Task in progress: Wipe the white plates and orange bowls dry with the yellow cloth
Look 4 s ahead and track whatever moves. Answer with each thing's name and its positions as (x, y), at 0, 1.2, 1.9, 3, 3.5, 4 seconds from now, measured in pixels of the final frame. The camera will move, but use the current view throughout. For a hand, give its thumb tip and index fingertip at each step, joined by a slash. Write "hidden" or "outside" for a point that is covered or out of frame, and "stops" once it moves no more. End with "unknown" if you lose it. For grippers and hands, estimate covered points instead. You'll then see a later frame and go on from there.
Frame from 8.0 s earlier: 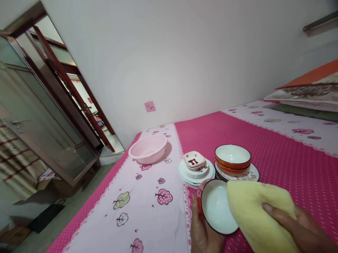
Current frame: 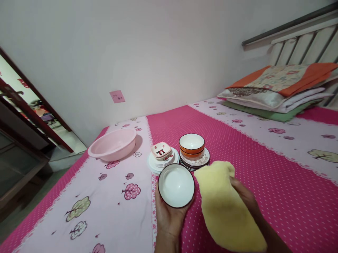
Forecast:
red floral bowl with white interior: (176, 186) (172, 187) (180, 196) (183, 203) (184, 202) (180, 203)
yellow cloth: (224, 205) (206, 194) (190, 195) hidden (214, 193) (215, 195)
left hand: (160, 182)/(169, 175) (151, 182)/(169, 172) (172, 187)/(179, 178) (169, 182)/(181, 185) (168, 183)/(182, 188) (162, 191)/(176, 187)
right hand: (221, 175)/(220, 186) (206, 174)/(205, 177) (191, 204)/(180, 189) unknown

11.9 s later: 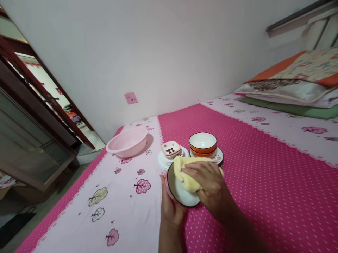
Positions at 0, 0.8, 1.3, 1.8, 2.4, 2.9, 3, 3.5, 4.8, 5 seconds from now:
red floral bowl with white interior: (182, 185) (173, 183) (186, 186) (193, 191) (185, 195) (196, 199) (202, 202) (192, 208) (179, 188) (184, 193)
yellow cloth: (190, 173) (205, 207) (206, 196) (215, 202) (221, 180) (216, 171) (210, 170) (189, 187) (199, 192) (197, 192)
left hand: (164, 174)/(175, 165) (158, 177)/(170, 168) (175, 182)/(177, 167) (185, 183)/(185, 169) (163, 178)/(178, 175) (171, 183)/(194, 177) (176, 183)/(198, 178) (177, 182)/(193, 177) (159, 183)/(177, 172) (173, 193)/(172, 172)
right hand: (199, 178)/(183, 171) (199, 171)/(190, 172) (196, 173)/(195, 174) (198, 184)/(194, 178) (218, 168)/(213, 166) (217, 167)/(212, 159) (210, 170)/(205, 159) (190, 195)/(178, 173) (190, 175)/(191, 173) (182, 175)/(181, 176)

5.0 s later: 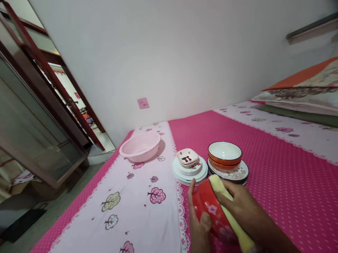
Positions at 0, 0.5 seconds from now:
yellow cloth: (230, 211) (222, 218)
left hand: (202, 209)/(194, 182) (189, 196)/(198, 183)
right hand: (211, 189)/(207, 188) (216, 223)/(215, 227)

